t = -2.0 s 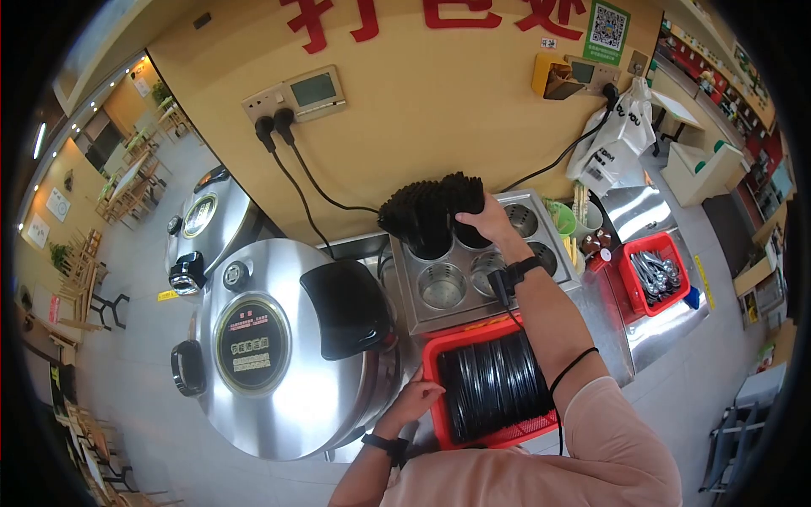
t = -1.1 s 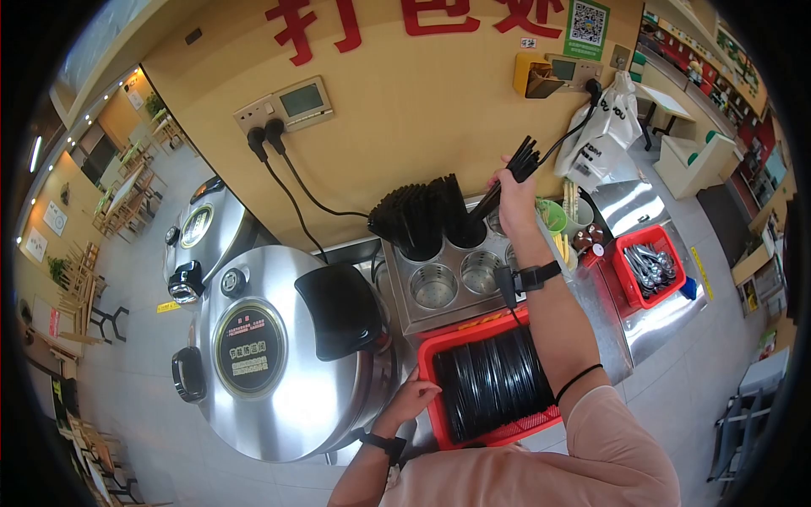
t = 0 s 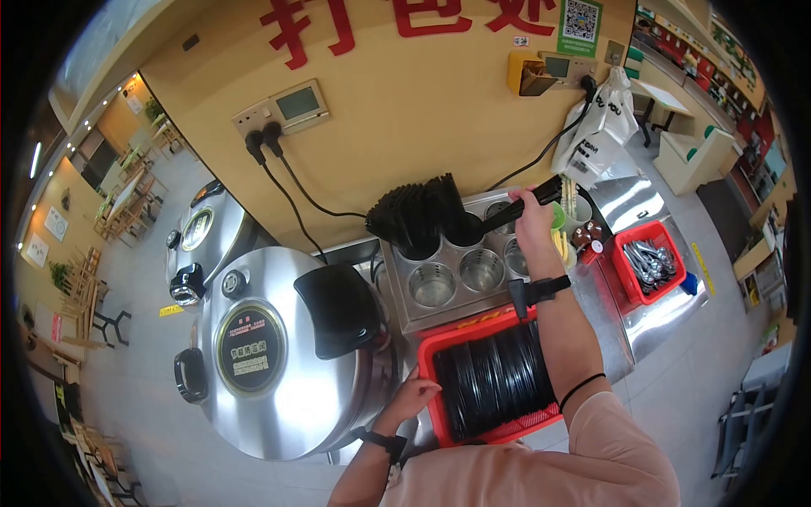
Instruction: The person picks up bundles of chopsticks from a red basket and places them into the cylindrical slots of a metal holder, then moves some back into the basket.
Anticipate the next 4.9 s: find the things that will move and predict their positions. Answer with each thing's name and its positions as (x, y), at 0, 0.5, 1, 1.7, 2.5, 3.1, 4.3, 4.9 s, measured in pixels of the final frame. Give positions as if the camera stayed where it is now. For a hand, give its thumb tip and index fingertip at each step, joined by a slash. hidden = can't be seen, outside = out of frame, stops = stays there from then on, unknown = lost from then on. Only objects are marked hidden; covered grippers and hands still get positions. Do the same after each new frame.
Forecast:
bundle of black chopsticks: (520, 207) (555, 259) (522, 365) hidden hidden hidden hidden hidden
right hand: (523, 190)/(529, 187) (564, 235)/(566, 231) (509, 355)/(509, 352) (508, 360)/(516, 356) (506, 370)/(511, 360) (492, 383)/(502, 374) (501, 371)/(512, 364) (503, 369)/(513, 364)

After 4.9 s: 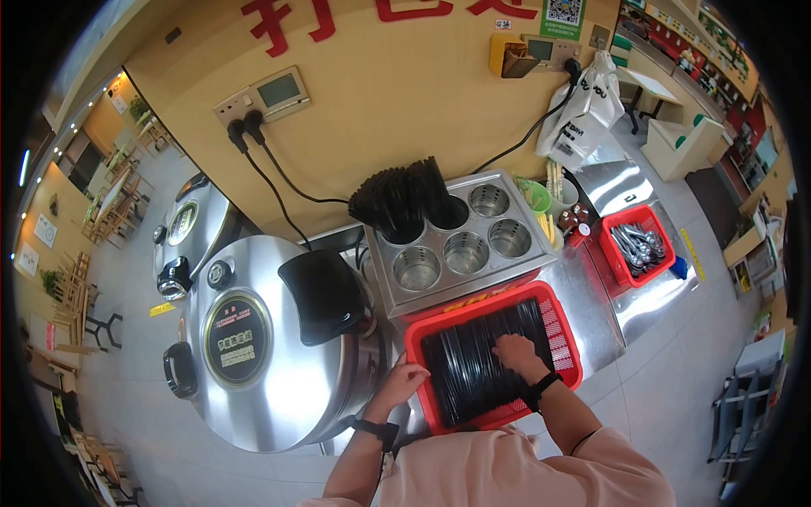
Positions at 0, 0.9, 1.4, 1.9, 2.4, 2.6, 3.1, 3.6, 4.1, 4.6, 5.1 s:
bundle of black chopsticks: hidden (435, 188) (438, 194) (474, 169) (506, 180) (508, 185) (549, 224) (516, 339) (450, 375) (445, 375) hidden
right hand: (492, 353)/(502, 348) (432, 205)/(445, 174) (433, 202)/(440, 192) (466, 159)/(469, 155) (507, 164)/(512, 161) (513, 166)/(520, 163) (564, 198)/(568, 194) (507, 328)/(507, 322) (436, 358)/(436, 353) (439, 362)/(442, 346) (459, 379)/(465, 369)

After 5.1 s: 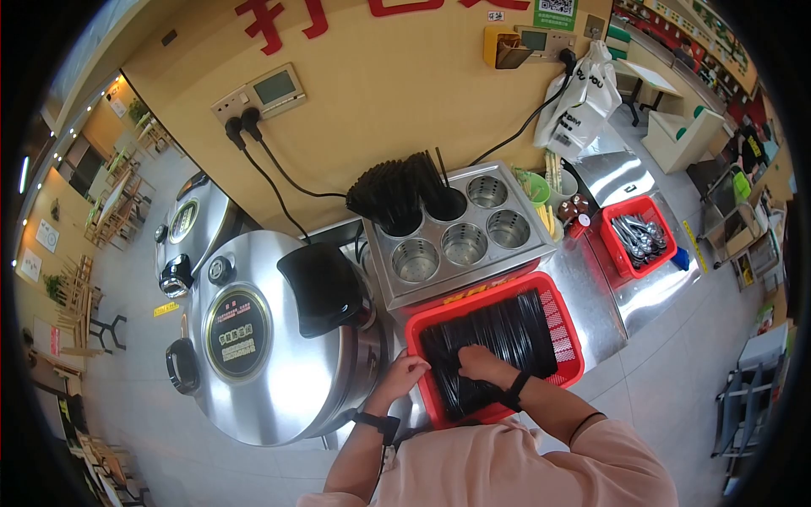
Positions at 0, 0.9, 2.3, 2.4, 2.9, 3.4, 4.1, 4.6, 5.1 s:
bundle of black chopsticks: hidden hidden (433, 185) (433, 185) (429, 188) (458, 167) (497, 168) (496, 182) (509, 188)
right hand: (460, 371)/(466, 362) (458, 368)/(465, 359) (455, 214)/(461, 194) (447, 199)/(460, 172) (427, 202)/(436, 189) (449, 170)/(452, 165) (499, 153)/(503, 149) (499, 167)/(505, 165) (517, 170)/(519, 169)

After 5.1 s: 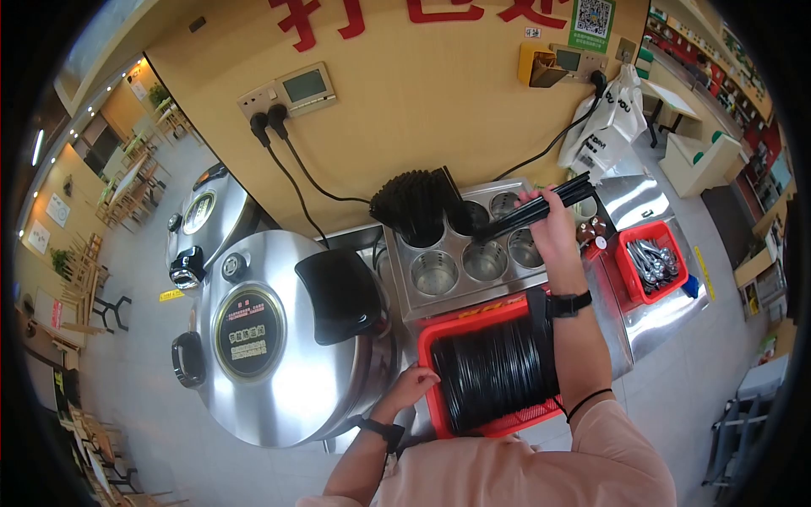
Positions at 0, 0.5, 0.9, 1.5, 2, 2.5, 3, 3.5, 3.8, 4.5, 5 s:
bundle of black chopsticks: (535, 209) (493, 355) (495, 371) hidden hidden hidden hidden hidden hidden hidden hidden
bundle of black chopsticks: (454, 199) (454, 199) (454, 199) (454, 199) (450, 197) (446, 201) (447, 206) (461, 203) (483, 188) (557, 207) (541, 357)
right hand: (544, 192)/(545, 191) (482, 349)/(480, 346) (482, 364)/(488, 353) (494, 293)/(496, 284) (445, 211)/(459, 181) (438, 216)/(443, 199) (441, 227)/(440, 208) (453, 219)/(452, 211) (476, 181)/(475, 181) (570, 187)/(572, 187) (531, 348)/(531, 346)

